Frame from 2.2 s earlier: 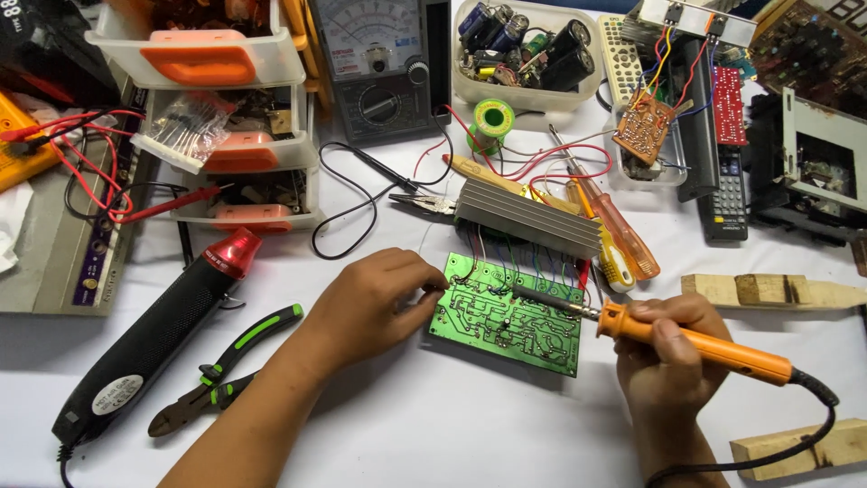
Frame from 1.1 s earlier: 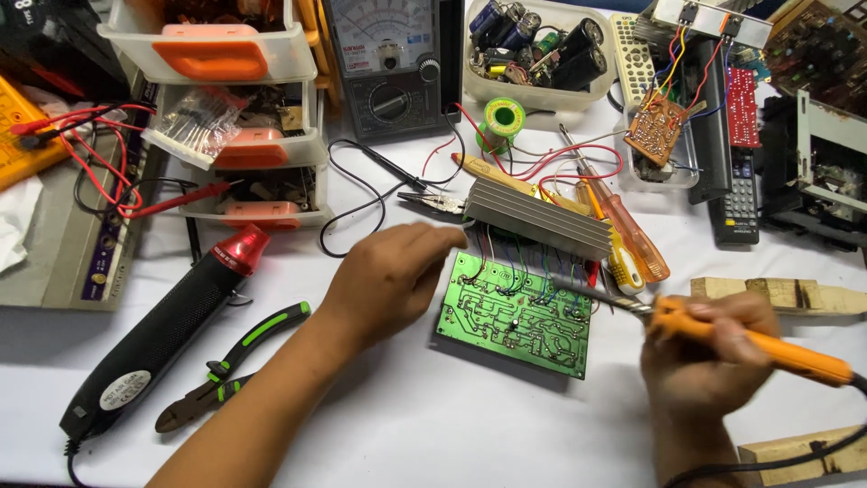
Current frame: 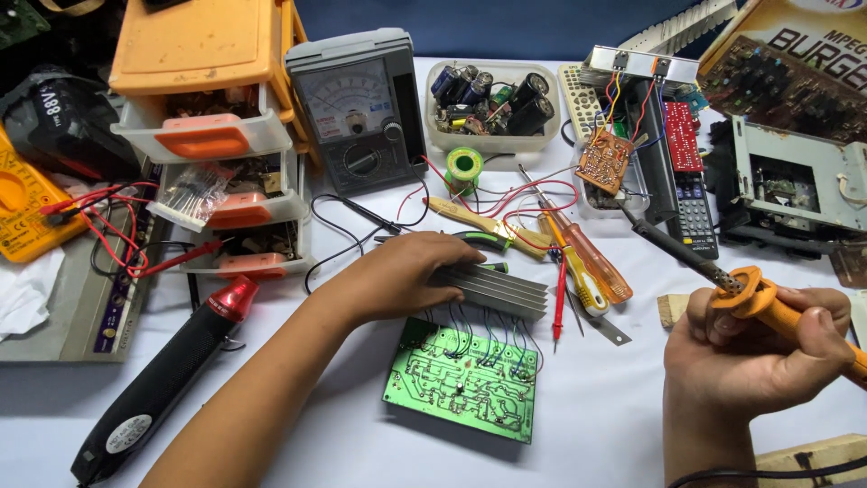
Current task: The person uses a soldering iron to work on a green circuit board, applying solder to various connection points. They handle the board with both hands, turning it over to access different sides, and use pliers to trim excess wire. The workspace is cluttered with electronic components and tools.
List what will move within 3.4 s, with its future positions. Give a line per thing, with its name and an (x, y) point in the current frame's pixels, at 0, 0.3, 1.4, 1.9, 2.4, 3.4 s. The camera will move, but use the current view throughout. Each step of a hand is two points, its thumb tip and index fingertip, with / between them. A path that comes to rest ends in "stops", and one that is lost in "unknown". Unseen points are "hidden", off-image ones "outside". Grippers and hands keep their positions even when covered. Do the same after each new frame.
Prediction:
orange soldering iron: (752, 296) (764, 294) (784, 294) (862, 306) outside (864, 286)
green and black long-nose pliers: (467, 241) (467, 241) (278, 280) (385, 374) (666, 362) (636, 424)
left hand: (459, 300)/(481, 258) (383, 243)/(397, 216) (226, 312)/(230, 289) (312, 388)/(322, 369) (632, 334)/(610, 353) (586, 367)/(580, 379)
right hand: (808, 316)/(786, 316) (821, 320)/(792, 313) (822, 335)/(776, 326) unknown

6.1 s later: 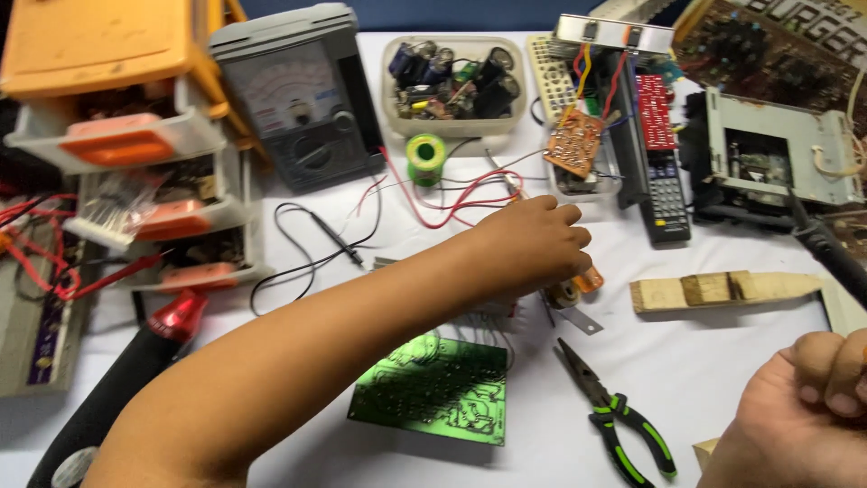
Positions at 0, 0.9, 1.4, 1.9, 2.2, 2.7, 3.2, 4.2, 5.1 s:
orange soldering iron: hidden (858, 285) (844, 288) (830, 290) (812, 296) (808, 282) (804, 269) (706, 268) (651, 257)
green circuit board: (431, 386) (431, 386) (431, 386) (431, 386) (431, 386) (431, 386) (431, 386) (422, 284) (423, 290)
finned aluminium heat sink: (449, 287) (449, 287) (449, 287) (449, 287) (449, 287) (451, 288) (453, 290) (413, 199) (411, 203)
orange and yellow screwdrivers: (572, 271) (586, 273) (616, 313) (576, 268) stops
small amber-handled screwdriver: (527, 238) (527, 238) (527, 238) (527, 238) (536, 249) (582, 286) stops
left hand: (551, 265)/(557, 273) (562, 285)/(605, 280) (633, 372)/(652, 366) (513, 223)/(525, 233) (518, 228)/(527, 241) (582, 277)/(585, 279) (445, 338)/(459, 279) (392, 222)/(403, 189) (373, 358)/(397, 328)

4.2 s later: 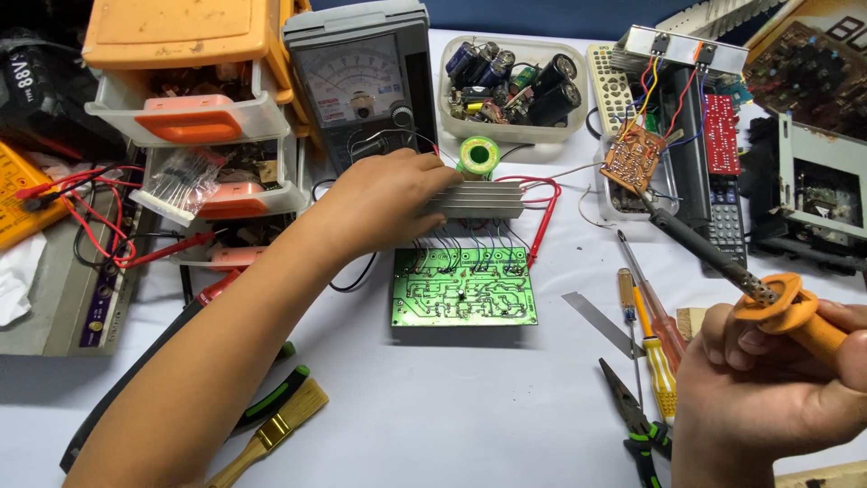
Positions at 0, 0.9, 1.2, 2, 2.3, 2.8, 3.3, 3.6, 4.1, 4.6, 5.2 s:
orange soldering iron: (780, 304) (723, 286) (657, 287) (684, 266) (698, 271) (742, 273) (741, 275) (734, 276) (722, 272) (700, 269) (702, 271)
thin piece of solder wire: (386, 136) (386, 136) (386, 136) (386, 136) (386, 136) (386, 136) (407, 140) (419, 142) (400, 163) (400, 229) (401, 229)
left hand: (436, 221)/(451, 188) (406, 356)/(432, 328) (399, 372)/(406, 327) (254, 336)/(276, 282) (323, 324)/(310, 296) (443, 233)/(489, 196) (396, 169)/(432, 175) (401, 209)/(386, 203) (379, 174)/(387, 166) (392, 261)/(389, 260) (387, 262)/(387, 259)
right hand: (851, 341)/(813, 324) (788, 315)/(745, 296) (704, 301)/(672, 290) (733, 290)/(700, 276) (745, 292)/(713, 271) (789, 297)/(754, 277) (796, 302)/(754, 281) (783, 302)/(742, 280) (780, 302)/(740, 281) (756, 298)/(722, 279) (753, 293)/(723, 279)

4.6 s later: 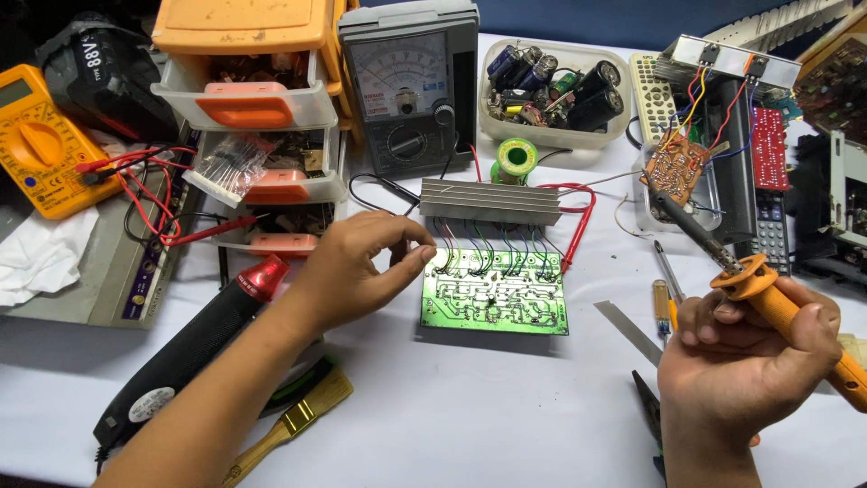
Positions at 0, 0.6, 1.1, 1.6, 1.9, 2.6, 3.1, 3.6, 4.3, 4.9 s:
orange soldering iron: (752, 281) (753, 283) (753, 278) (737, 280) (725, 278) (729, 287) (787, 308) (783, 313) (781, 317) (786, 319)
thin piece of solder wire: (439, 224) (437, 225) (438, 225) (445, 212) (428, 199) (436, 193) (448, 184) stops
left hand: (431, 253)/(428, 252) (423, 256)/(422, 253) (430, 257)/(429, 251) (441, 246)/(440, 244) (435, 262)/(418, 268) (443, 265)/(419, 263) (540, 257)/(570, 264) (547, 245)/(537, 252) (529, 267)/(535, 254) (533, 259)/(541, 253)
right hand: (815, 312)/(775, 292) (811, 308)/(775, 292) (807, 300)/(770, 286) (786, 299)/(754, 288) (783, 299)/(751, 288) (800, 299)/(765, 299) (847, 333)/(818, 329) (845, 337)/(810, 333) (844, 342)/(812, 338) (846, 344)/(817, 344)

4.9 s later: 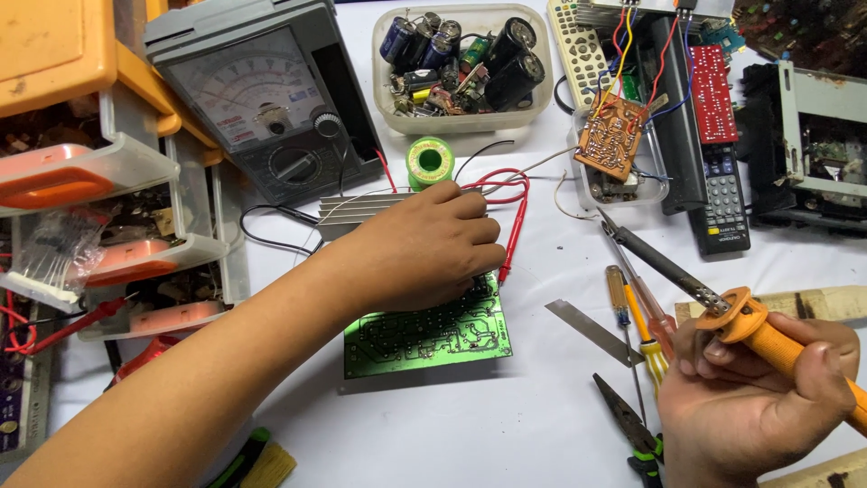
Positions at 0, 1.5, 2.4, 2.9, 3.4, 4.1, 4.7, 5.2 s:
orange soldering iron: (742, 319) (760, 317) (753, 321) (744, 319) (737, 314) (736, 359) (705, 358) (696, 380)
thin piece of solder wire: (341, 207) hidden (297, 301) (305, 309) (316, 308) (338, 307) (347, 248) (347, 240)
left hand: (466, 272)/(474, 264) (371, 278)/(376, 273) (365, 355)/(378, 349) (346, 343)/(346, 377) (321, 319)/(314, 291) (407, 330)/(411, 323) (454, 317)/(443, 317) (450, 322)/(445, 319)
right hand: (810, 349)/(778, 343) (828, 355)/(781, 325) (821, 363)/(786, 335) (809, 360)/(777, 336) (802, 355)/(768, 326) (809, 388)/(762, 351) (762, 369)/(718, 348) (764, 380)/(712, 382)

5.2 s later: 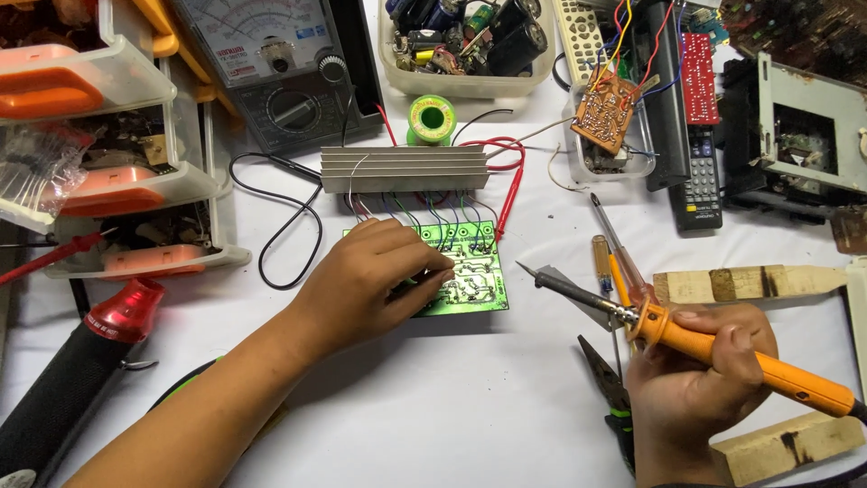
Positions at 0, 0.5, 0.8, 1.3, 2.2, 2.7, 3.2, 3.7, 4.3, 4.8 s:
orange soldering iron: (675, 335) (659, 349) (654, 350) (646, 349) stops
thin piece of solder wire: (354, 180) (364, 179) (368, 181) stops
left hand: (448, 274)/(443, 272) (448, 283)/(443, 287) (451, 290)/(446, 292) (457, 287)/(437, 299) stops
right hand: (737, 330)/(688, 337) (697, 345)/(669, 342) (694, 348)/(670, 352) (686, 345)/(663, 347) (677, 343)/(657, 345) stops

